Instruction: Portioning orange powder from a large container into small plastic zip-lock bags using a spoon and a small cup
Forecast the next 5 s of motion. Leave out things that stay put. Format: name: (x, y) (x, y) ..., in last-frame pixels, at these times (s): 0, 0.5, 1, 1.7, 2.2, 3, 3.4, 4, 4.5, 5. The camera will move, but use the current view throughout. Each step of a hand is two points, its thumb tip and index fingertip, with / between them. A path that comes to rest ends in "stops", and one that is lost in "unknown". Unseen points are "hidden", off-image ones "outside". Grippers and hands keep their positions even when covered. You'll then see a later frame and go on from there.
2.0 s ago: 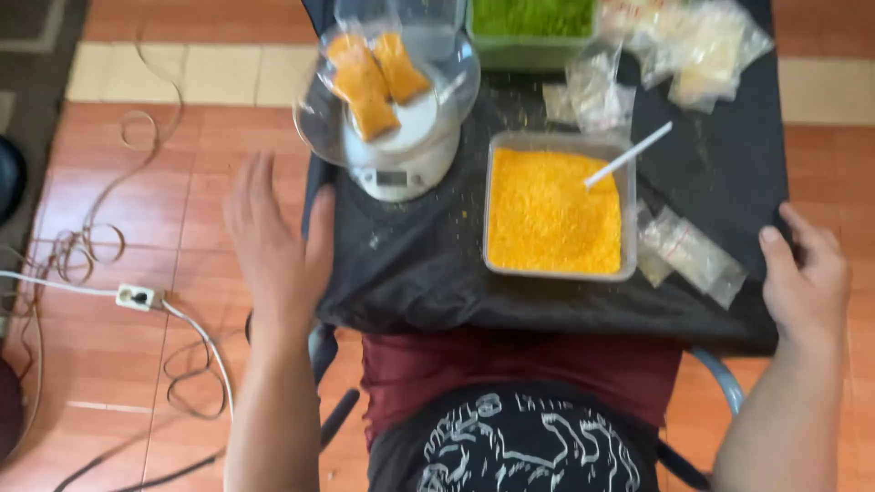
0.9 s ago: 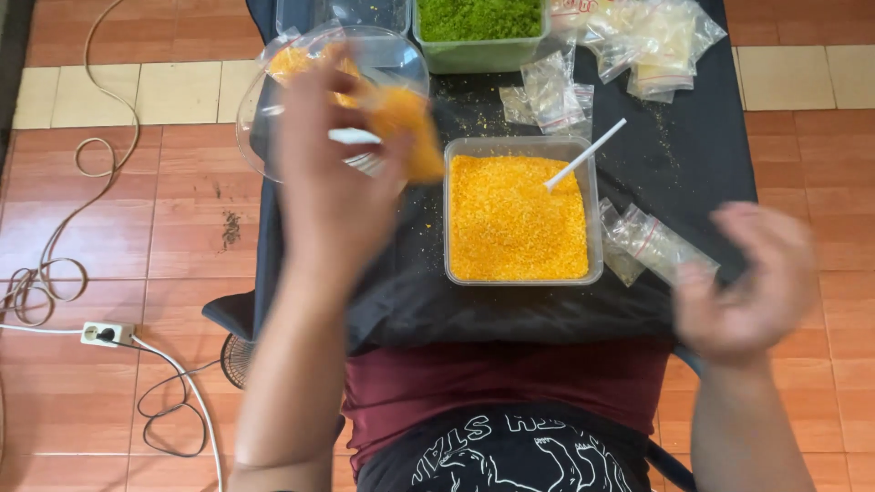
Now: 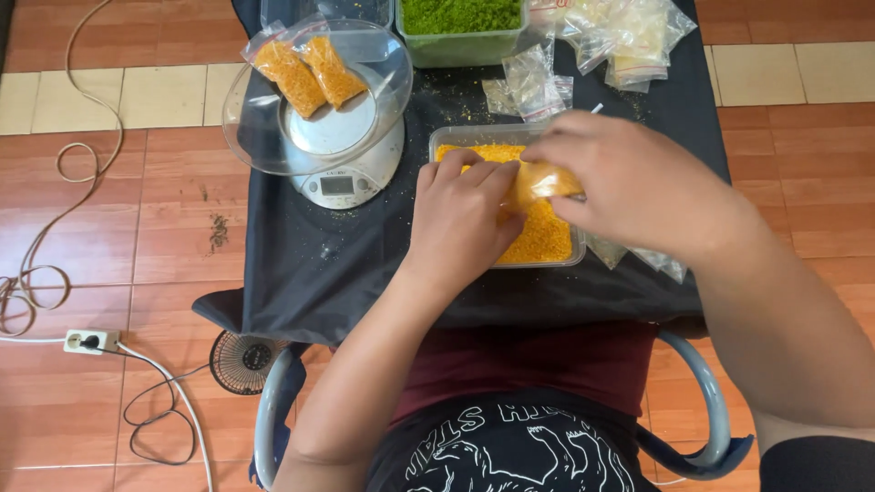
small zip-lock bag of orange powder: (543, 183) (533, 181) (525, 177) (525, 172) (535, 174) (535, 179) (532, 187) (603, 200) stops
small zip-lock bag of orange powder: (287, 74) (287, 74) (287, 74) (287, 74) (287, 74) (287, 74) (287, 74) (287, 74) (290, 80) (253, 65)
left hand: (510, 211)/(512, 176) (532, 215)/(511, 164) (541, 220)/(509, 143) (521, 193)/(512, 149) (507, 189)/(496, 134) (497, 184)/(505, 128) (504, 202)/(504, 126) (302, 76)/(265, 56) (245, 64)/(258, 62) (211, 40)/(223, 33)
right hand: (558, 193)/(527, 157) (552, 190)/(503, 147) (542, 163)/(530, 108) (543, 180)/(550, 109) (566, 189)/(582, 162) (565, 192)/(569, 182) (577, 191)/(591, 175) (624, 281)/(638, 258) (628, 232)/(633, 225) (636, 224)/(665, 201)

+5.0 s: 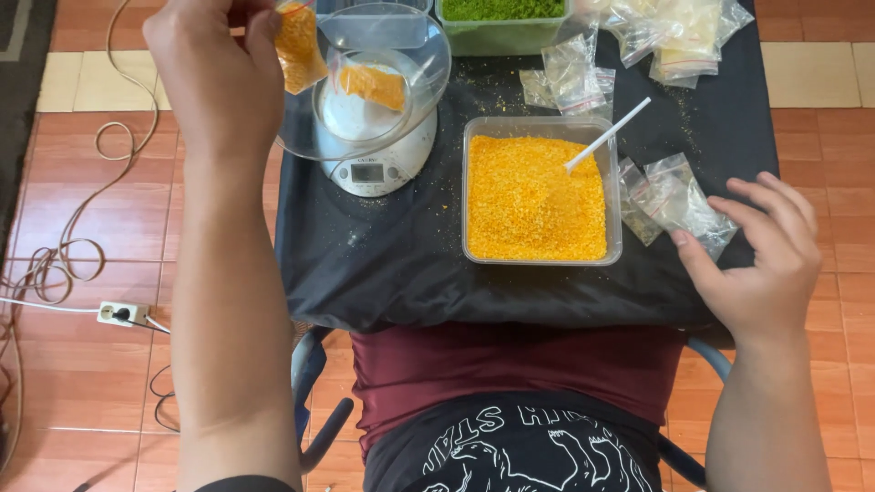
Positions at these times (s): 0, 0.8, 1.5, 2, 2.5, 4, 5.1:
small zip-lock bag of orange powder: (297, 45) (523, 159) (595, 175) (597, 175) (590, 159) (700, 151) (667, 197)
left hand: (257, 19)/(269, 12) (488, 133)/(499, 117) (547, 198)/(578, 130) (578, 214)/(567, 160) (586, 200)/(562, 154) (533, 192)/(528, 143) (327, 119)/(343, 68)
right hand: (679, 226)/(713, 203) (567, 247)/(638, 171) (626, 195)/(611, 147) (622, 187)/(622, 118) (616, 166)/(653, 91) (732, 152)/(760, 131) (739, 203)/(789, 177)

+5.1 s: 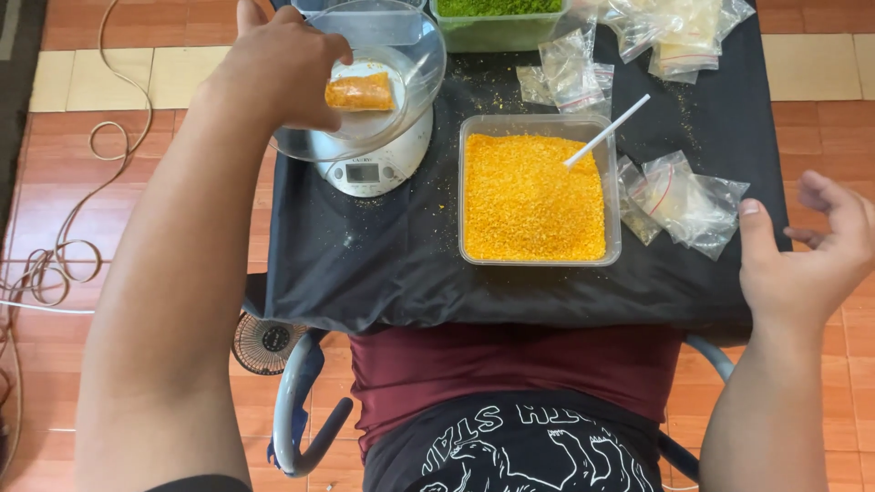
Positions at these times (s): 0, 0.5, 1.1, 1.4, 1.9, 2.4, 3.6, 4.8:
small zip-lock bag of orange powder: (357, 93) (374, 94) (622, 176) (620, 182) (622, 160) (594, 169) (595, 159) (704, 197)
left hand: (327, 119)/(342, 65) (366, 113)/(379, 43) (618, 199)/(660, 147) (596, 173)/(644, 142) (575, 204)/(591, 127) (579, 195)/(557, 153) (576, 179)/(550, 145) (189, 299)/(180, 295)
right hand: (752, 202)/(805, 175) (741, 208)/(791, 182) (692, 178)/(655, 124) (641, 195)/(629, 140) (613, 173)/(632, 116) (625, 172)/(627, 87) (634, 149)/(652, 98) (762, 183)/(814, 156)

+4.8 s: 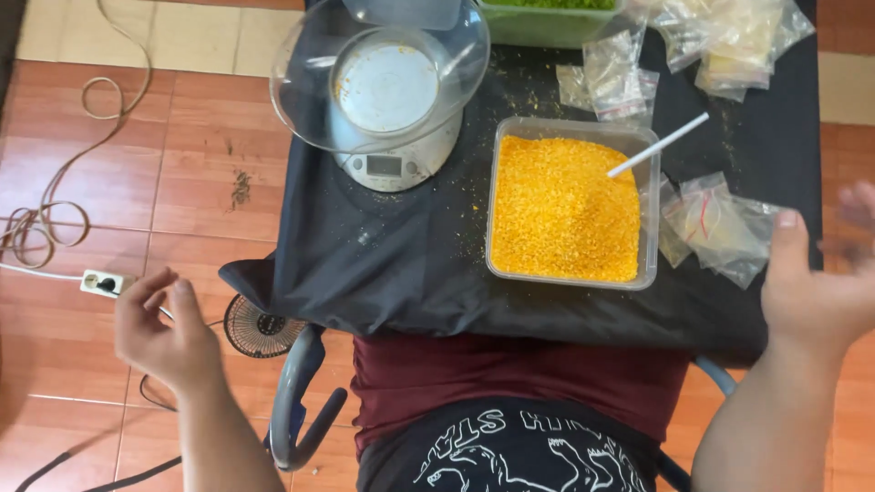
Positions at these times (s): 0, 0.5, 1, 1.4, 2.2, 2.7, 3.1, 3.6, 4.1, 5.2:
clear plastic weighing bowl: (380, 70) (380, 70) (380, 70) (380, 58) (529, 50) (670, 86) (718, 134) (708, 165) (676, 134) (732, 127)
left hand: (185, 282)/(175, 277) (286, 318)/(271, 303) (152, 202)/(148, 181) (306, 83)/(303, 78) (402, 62)/(416, 17) (523, 154)/(571, 105) (555, 210)/(598, 159) (572, 227)/(607, 181) (558, 210)/(591, 156) (561, 254)/(583, 171)
right hand: (796, 212)/(856, 189) (764, 169)/(805, 132) unknown

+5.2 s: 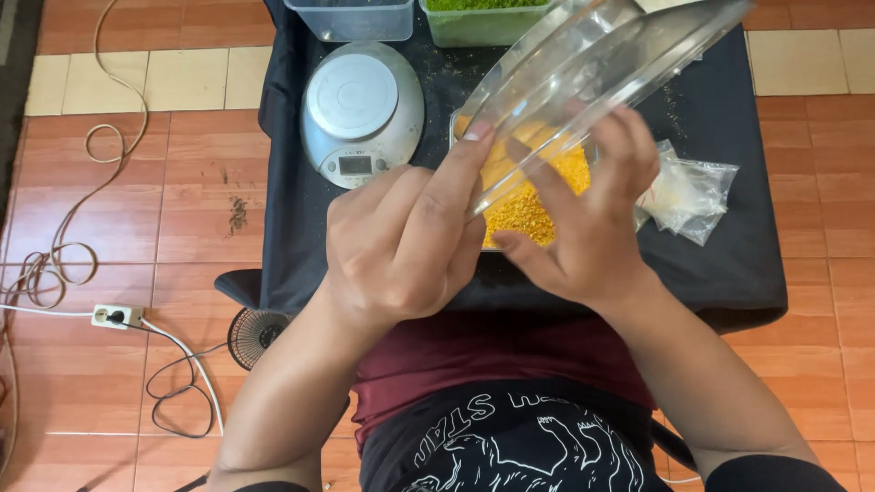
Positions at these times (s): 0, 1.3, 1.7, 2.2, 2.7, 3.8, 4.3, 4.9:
clear plastic weighing bowl: (591, 89) (591, 100) (497, 81) (329, 71) (352, 94) (342, 78) stops
left hand: (460, 205)/(470, 136) (462, 208)/(475, 150) (385, 191)/(376, 144) (229, 92)/(244, 74) (271, 112)/(285, 99) (294, 184)/(192, 136) unknown
right hand: (494, 237)/(509, 138) (521, 200)/(538, 119) (570, 152)/(574, 162) (551, 161)/(570, 171) (543, 178)/(571, 178) (578, 180)/(599, 202) (543, 203)/(569, 206) (693, 132)/(714, 149)

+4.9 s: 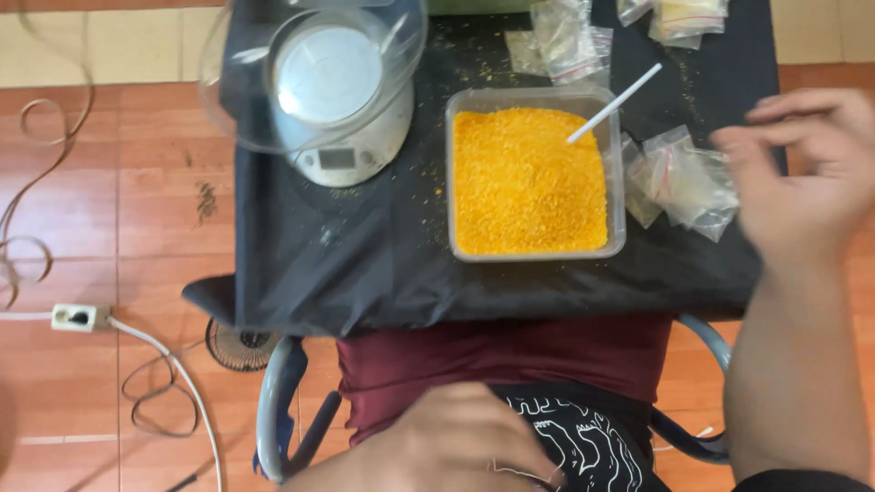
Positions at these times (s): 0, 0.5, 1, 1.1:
small zip-lock bag of orange powder: (688, 180) (694, 176) (707, 167) (667, 152)
left hand: outside (487, 326)/(486, 312) (487, 333)/(473, 297) (493, 338)/(475, 297)
right hand: (722, 119)/(745, 139) (665, 182)/(701, 149) (710, 172)/(730, 185) (681, 158)/(673, 160)

